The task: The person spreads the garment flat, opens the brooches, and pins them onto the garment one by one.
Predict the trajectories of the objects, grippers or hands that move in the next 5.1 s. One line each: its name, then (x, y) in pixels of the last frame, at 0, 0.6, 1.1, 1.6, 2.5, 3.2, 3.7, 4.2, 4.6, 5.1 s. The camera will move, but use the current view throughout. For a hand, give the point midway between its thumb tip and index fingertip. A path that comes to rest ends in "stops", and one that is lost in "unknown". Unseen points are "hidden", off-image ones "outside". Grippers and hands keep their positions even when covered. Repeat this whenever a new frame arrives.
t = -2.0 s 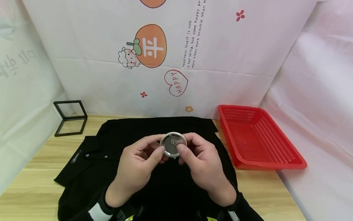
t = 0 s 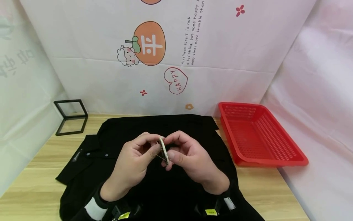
round pin brooch: (164, 150) (175, 144) (162, 149) (160, 146) (151, 152) (145, 156) (135, 165) (129, 171) (112, 180) (97, 180)
left hand: (167, 144) (161, 149) (151, 153) (111, 184) (103, 185) (100, 182) (99, 180) (98, 179) (101, 173) (100, 169)
right hand: (169, 149) (185, 142) (172, 150) (169, 150) (160, 154) (154, 159) (144, 165) (139, 170) (122, 178) (106, 182)

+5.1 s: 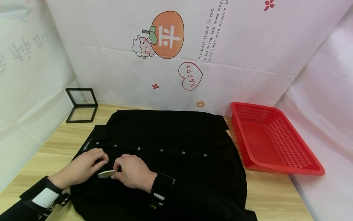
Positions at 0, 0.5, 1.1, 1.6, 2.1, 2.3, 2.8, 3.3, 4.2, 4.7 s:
round pin brooch: (108, 174) (110, 170) (111, 168) (110, 167) (110, 168) (110, 166) (110, 165) (111, 164) (113, 174) (113, 174)
left hand: (110, 163) (109, 164) (110, 166) (112, 167) (113, 169) (111, 169) (112, 166) (111, 162) (113, 173) (103, 171)
right hand: (117, 176) (119, 173) (121, 171) (120, 170) (120, 170) (120, 170) (120, 170) (118, 163) (151, 187) (204, 199)

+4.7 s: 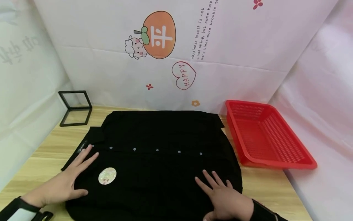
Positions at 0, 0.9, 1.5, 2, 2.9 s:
left hand: (98, 173) (113, 174) (117, 174) (116, 175) (116, 178)

